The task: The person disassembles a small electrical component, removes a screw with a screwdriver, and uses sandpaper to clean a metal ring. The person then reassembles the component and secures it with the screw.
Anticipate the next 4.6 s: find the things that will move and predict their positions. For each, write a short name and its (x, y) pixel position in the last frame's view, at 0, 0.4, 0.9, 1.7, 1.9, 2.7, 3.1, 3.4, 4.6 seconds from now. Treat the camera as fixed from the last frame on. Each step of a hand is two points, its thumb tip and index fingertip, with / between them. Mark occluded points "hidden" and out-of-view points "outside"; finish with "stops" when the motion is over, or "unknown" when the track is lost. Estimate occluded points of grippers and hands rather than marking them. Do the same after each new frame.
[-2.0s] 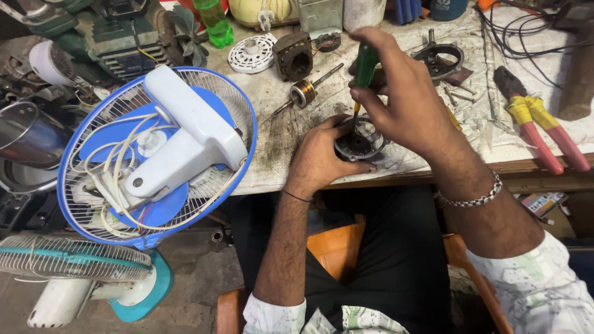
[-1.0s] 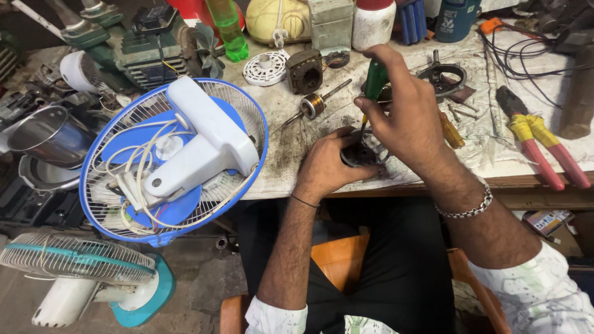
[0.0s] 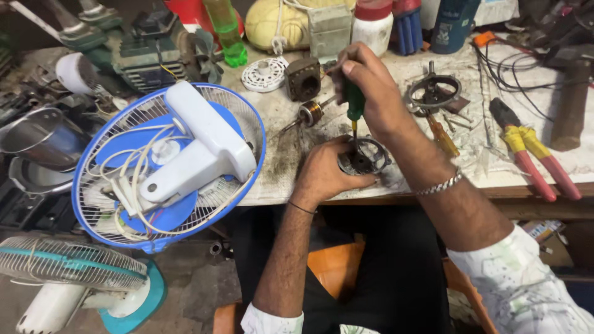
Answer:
green-handled screwdriver: (355, 111) (361, 110) (363, 108) (367, 113) (362, 114) (368, 111) (366, 111) (363, 111) (370, 119)
right hand: (359, 67)/(352, 75) (361, 68)/(351, 61) (357, 114)/(360, 56) (359, 121)/(363, 62) (351, 121)/(349, 70) (357, 114)/(369, 62) (357, 113)/(367, 57) (361, 120)/(362, 64) (360, 121)/(370, 59)

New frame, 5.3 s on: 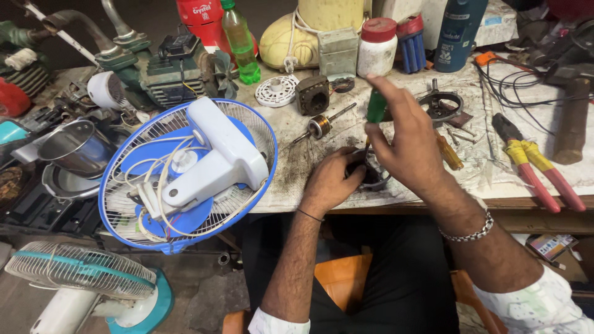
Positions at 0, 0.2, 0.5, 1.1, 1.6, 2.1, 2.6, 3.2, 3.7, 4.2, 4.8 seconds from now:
green-handled screwdriver: (373, 121) (377, 123) (375, 129) (452, 129) (424, 152) (419, 158) stops
round silver motor end housing: (370, 171) (370, 171) (371, 171) (380, 168) (385, 166) (384, 165) (395, 161) (395, 160) (382, 160) stops
dark metal retainer plate: hidden hidden hidden hidden hidden (414, 165) (414, 165) (414, 165) (414, 165) (393, 164) (416, 149)
left hand: (363, 169)/(364, 153) (364, 171)/(364, 157) (365, 171)/(365, 156) (371, 163)/(367, 159) (375, 163)/(369, 158) (349, 148)/(347, 140) (345, 162)/(347, 153) (355, 170)/(354, 162) (343, 163)/(343, 155) (366, 178)/(358, 140) (374, 186)/(362, 144)
right hand: (369, 127)/(374, 76) (368, 128)/(377, 77) (371, 136)/(375, 87) (455, 133)/(493, 116) (433, 170)/(446, 154) (415, 179)/(416, 156) (420, 181)/(418, 163) (418, 181)/(417, 161) (415, 172)/(406, 156) (392, 166)/(393, 154) (385, 173)/(395, 163)

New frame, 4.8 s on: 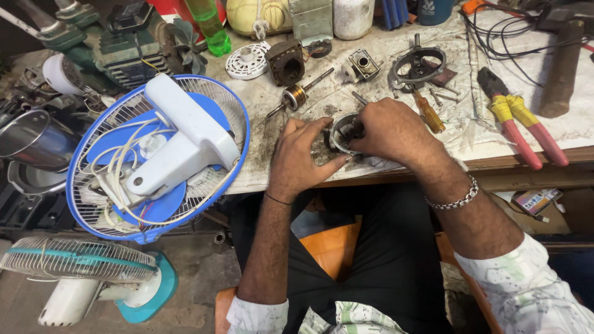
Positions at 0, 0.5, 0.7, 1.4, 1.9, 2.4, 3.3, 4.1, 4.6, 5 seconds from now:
dark metal retainer plate: (381, 120) (399, 107) (406, 103) (408, 109) stops
left hand: (345, 161)/(330, 118) (344, 160)/(327, 121) (348, 163)/(327, 118) (345, 160)/(331, 116) (343, 162)/(330, 118) (344, 161)/(329, 118) (340, 161)/(325, 132) (339, 161)/(324, 132) stops
right hand: (356, 147)/(366, 135) (380, 118)/(386, 95) (411, 116)/(414, 93) (353, 147)/(351, 131) (350, 145)/(350, 131) (347, 140)/(349, 128) (346, 142)/(347, 129) (351, 140)/(341, 133) stops

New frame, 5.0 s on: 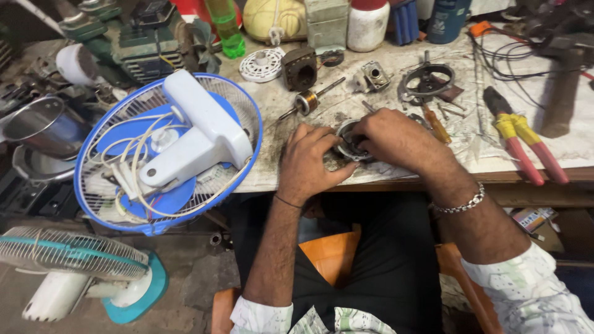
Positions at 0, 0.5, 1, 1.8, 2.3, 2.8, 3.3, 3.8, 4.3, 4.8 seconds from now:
green-handled screwdriver: hidden (399, 131) (399, 131) (403, 130) (406, 129) (438, 89) (439, 103) (417, 108) (436, 90) (414, 100)
round silver motor end housing: (357, 140) (357, 138) (360, 133) (370, 118) (371, 131) (374, 134) (378, 138) (377, 140) (374, 134) (342, 104)
small brown washer ring: (358, 143) hidden hidden (451, 102) stops
left hand: (352, 166)/(338, 142) (350, 167)/(336, 136) (352, 166)/(340, 133) (372, 165)/(347, 96) (383, 148)/(360, 101) (384, 156)/(361, 107) (389, 159)/(368, 112) (385, 157)/(373, 120) (383, 153)/(367, 108) (350, 117)/(309, 83)
right hand: (364, 148)/(356, 140) (443, 99)/(446, 92) (405, 126)/(409, 108) (390, 121)/(382, 105) (412, 131)/(420, 117) (433, 98)/(468, 78) (431, 105)/(484, 64) (403, 114)/(436, 81) (432, 97)/(479, 64) (409, 107)/(436, 92)

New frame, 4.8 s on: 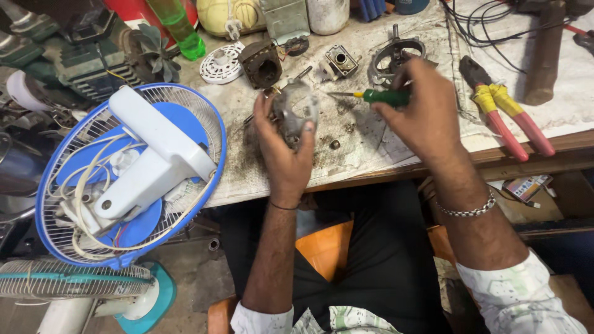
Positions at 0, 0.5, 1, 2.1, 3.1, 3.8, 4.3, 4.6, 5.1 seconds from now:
green-handled screwdriver: (373, 96) (367, 107) (367, 107) (367, 107) (367, 107) hidden hidden hidden hidden
round silver motor end housing: (297, 109) (302, 119) (332, 124) (324, 125) stops
small metal bushing: (335, 145) (333, 144) (362, 110) (327, 131) stops
left hand: (308, 122)/(258, 92) (316, 135)/(284, 93) (341, 146)/(309, 111) (329, 138)/(323, 127) (327, 137)/(324, 130) (326, 139)/(319, 128) (329, 140)/(328, 129) (333, 140)/(329, 127) (327, 136)/(328, 120)
right hand: (372, 101)/(397, 83) (339, 159)/(335, 139) (366, 120)/(361, 99) (335, 136)/(331, 122) (333, 137)/(333, 125) (347, 119)/(344, 111) (335, 135)/(334, 119) (340, 133)/(337, 115) (339, 133)/(340, 116)

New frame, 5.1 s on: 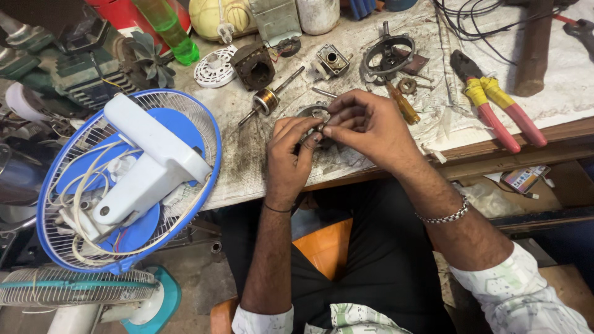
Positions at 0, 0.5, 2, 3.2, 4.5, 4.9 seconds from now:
green-handled screwdriver: hidden hidden (365, 101) (347, 119) stops
small metal bushing: (320, 129) (320, 129) (292, 118) (295, 122) (317, 133) (320, 134)
left hand: (319, 135)/(320, 119) (320, 134)/(319, 120) (291, 125)/(293, 108) (299, 130)/(294, 113) (321, 141)/(315, 126) (328, 141)/(322, 119)
right hand: (331, 131)/(332, 114) (337, 126)/(334, 110) (367, 113)/(378, 99) (363, 130)/(359, 111) (366, 124)/(367, 105) (363, 129)/(365, 116)

